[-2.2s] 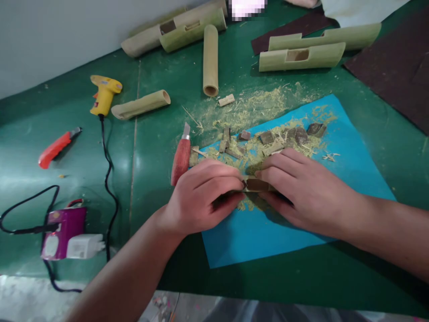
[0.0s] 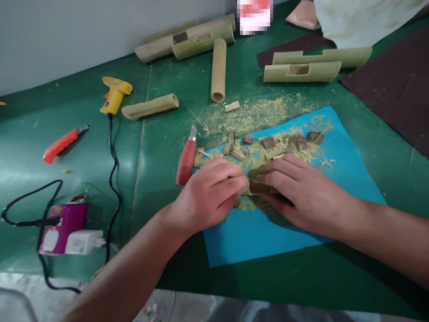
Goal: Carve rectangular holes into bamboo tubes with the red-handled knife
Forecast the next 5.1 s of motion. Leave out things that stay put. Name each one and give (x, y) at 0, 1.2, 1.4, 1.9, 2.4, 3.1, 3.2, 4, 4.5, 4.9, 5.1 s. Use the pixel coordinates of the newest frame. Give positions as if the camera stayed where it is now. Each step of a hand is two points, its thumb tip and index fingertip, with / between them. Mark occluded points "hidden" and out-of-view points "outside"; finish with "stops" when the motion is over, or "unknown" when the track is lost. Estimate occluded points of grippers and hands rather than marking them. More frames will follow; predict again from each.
pale bamboo tube with rectangular hole: (257, 188) (252, 187) (253, 186) (257, 182) (257, 185) (259, 174) (261, 176) (263, 180) stops
small dark sandpaper piece: hidden (229, 164) (215, 160) (214, 166) (212, 166) hidden hidden hidden hidden hidden hidden
left hand: (244, 186)/(248, 190) (222, 169)/(230, 169) (211, 162)/(217, 160) (210, 166)/(216, 164) (210, 169)/(214, 164) (231, 175)/(236, 172) (236, 174)/(242, 172) (237, 171)/(240, 169) (250, 178)/(253, 174) (247, 173)/(249, 177) (244, 172)/(248, 176)
right hand: (261, 190)/(260, 192) (261, 190)/(259, 188) (266, 188)/(259, 184) (271, 184)/(263, 179) (270, 183)/(258, 175) (274, 185)/(267, 173) (273, 189)/(268, 174) (276, 195)/(278, 190) (274, 194)/(276, 193) stops

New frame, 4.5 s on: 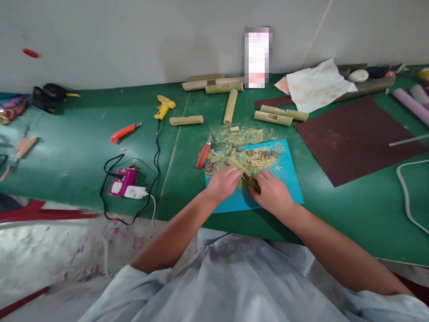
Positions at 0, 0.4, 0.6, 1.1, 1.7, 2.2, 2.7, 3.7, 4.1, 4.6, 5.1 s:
pale bamboo tube with rectangular hole: (245, 175) (244, 176) (245, 176) (244, 176) (241, 172) (242, 173) (243, 171) (243, 173) (247, 166) (254, 157) (265, 149)
small dark sandpaper piece: hidden hidden hidden hidden hidden hidden hidden (213, 135) (203, 143) (218, 174) hidden
left hand: (238, 171)/(240, 171) (236, 168)/(238, 172) (235, 167)/(237, 172) (235, 168)/(237, 173) (242, 176)/(242, 181) (247, 181)/(248, 183) (243, 177)/(247, 175) (220, 128)/(223, 126) (212, 143)/(214, 143) (228, 176)/(226, 179) (236, 153)/(240, 144)
right hand: (251, 185)/(253, 185) (251, 186)/(252, 185) (251, 186)/(252, 185) (250, 186)/(251, 185) (250, 186)/(252, 185) (252, 186)/(254, 185) (254, 186)/(257, 186) (250, 187)/(255, 185) (254, 180)/(258, 181) (259, 173)/(263, 173) (265, 165)/(268, 165)

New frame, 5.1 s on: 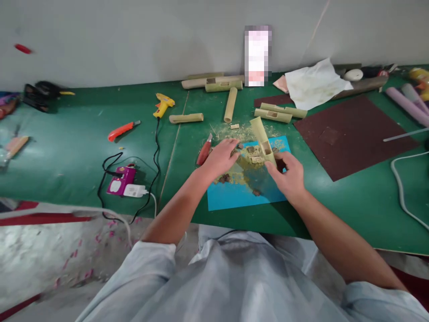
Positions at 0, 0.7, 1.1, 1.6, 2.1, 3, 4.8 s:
pale bamboo tube with rectangular hole: (265, 145) (269, 142) (273, 141) (271, 141) (271, 140) (270, 121) (274, 121)
small rectangular bamboo chip: (235, 126) (235, 126) (236, 124) (235, 129) (239, 144) (239, 177) (239, 177)
left hand: (236, 151)/(239, 141) (226, 135)/(226, 131) (236, 126)/(237, 122) (229, 134)/(230, 128) (234, 149)/(236, 146) (189, 165)/(191, 162) (185, 164)/(187, 160)
right hand: (266, 161)/(268, 162) (269, 160)/(271, 158) (271, 157)/(273, 157) (270, 158)/(271, 157) (270, 157)/(271, 156) (287, 120)/(292, 116) unknown

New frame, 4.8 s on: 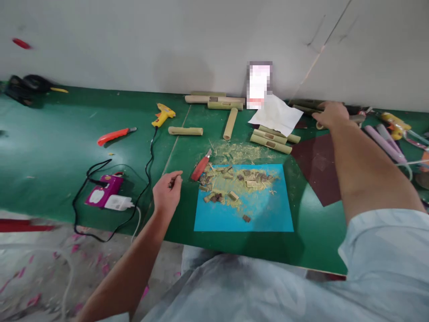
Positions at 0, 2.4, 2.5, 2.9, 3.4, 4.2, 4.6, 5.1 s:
red-handled carving knife: (200, 167) (200, 167) (200, 167) (200, 167) (202, 166) (200, 150) (198, 140) (218, 149)
dark green bamboo tube: hidden (330, 85) (322, 98) (292, 145) (254, 180) (251, 181) (248, 183) (249, 177)
left hand: (179, 176)/(181, 173) (181, 178)/(186, 176) (181, 177)/(186, 174) (184, 174)/(187, 169) (201, 175)/(196, 168) (186, 130)/(187, 143) (172, 112)/(192, 129) (217, 126)/(214, 138)

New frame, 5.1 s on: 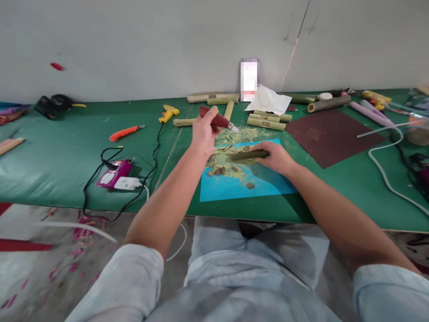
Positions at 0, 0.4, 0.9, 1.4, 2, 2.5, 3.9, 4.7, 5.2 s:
red-handled carving knife: (218, 119) (225, 119) (220, 131) (222, 137) (222, 138) (228, 142) (226, 140) (228, 141) (224, 137)
dark green bamboo tube: (249, 155) (251, 157) (250, 159) (251, 160) (249, 164) (249, 168) (249, 168) (245, 169) (247, 164)
left hand: (216, 100)/(214, 115) (228, 101)/(228, 116) (223, 120)/(221, 127) (236, 141)/(228, 136) (235, 138)/(230, 142) (244, 146)/(240, 148) (239, 147)/(237, 149) (235, 143)/(236, 149) (228, 137)/(230, 146)
right hand: (256, 160)/(249, 152) (261, 161)/(253, 155) (254, 156)/(252, 155) (254, 166)/(256, 157) (256, 167)/(254, 162) (256, 171)/(253, 166) (256, 171)/(256, 163) (256, 171)/(258, 169) (258, 162)/(257, 159)

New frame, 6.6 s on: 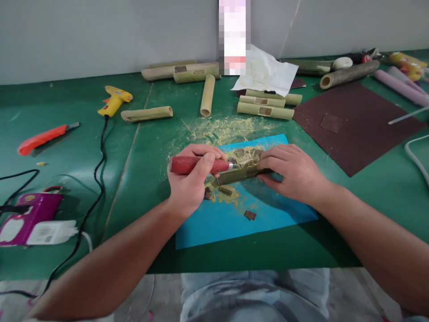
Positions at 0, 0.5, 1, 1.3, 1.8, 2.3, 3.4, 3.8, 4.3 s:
red-handled carving knife: (201, 165) (203, 166) (205, 166) (208, 167) (214, 170) (213, 167) (217, 163) (219, 163) (220, 159)
dark green bamboo tube: (242, 173) (244, 174) (244, 176) (244, 177) (243, 182) (244, 180) stops
left hand: (215, 152)/(218, 160) (216, 152)/(220, 160) (219, 154)/(222, 161) (223, 156)/(225, 162) (241, 169)/(228, 166) (237, 165)/(229, 164) (242, 168)/(234, 163) (243, 171)/(236, 165) (247, 164)/(241, 167)
right hand: (258, 172)/(259, 171) (257, 175)/(255, 170) (257, 178)/(252, 169) (258, 178)/(255, 172) (256, 183)/(254, 178) (256, 182)/(254, 178) (256, 181)/(251, 175) (256, 180)/(252, 177) (256, 180)/(254, 178)

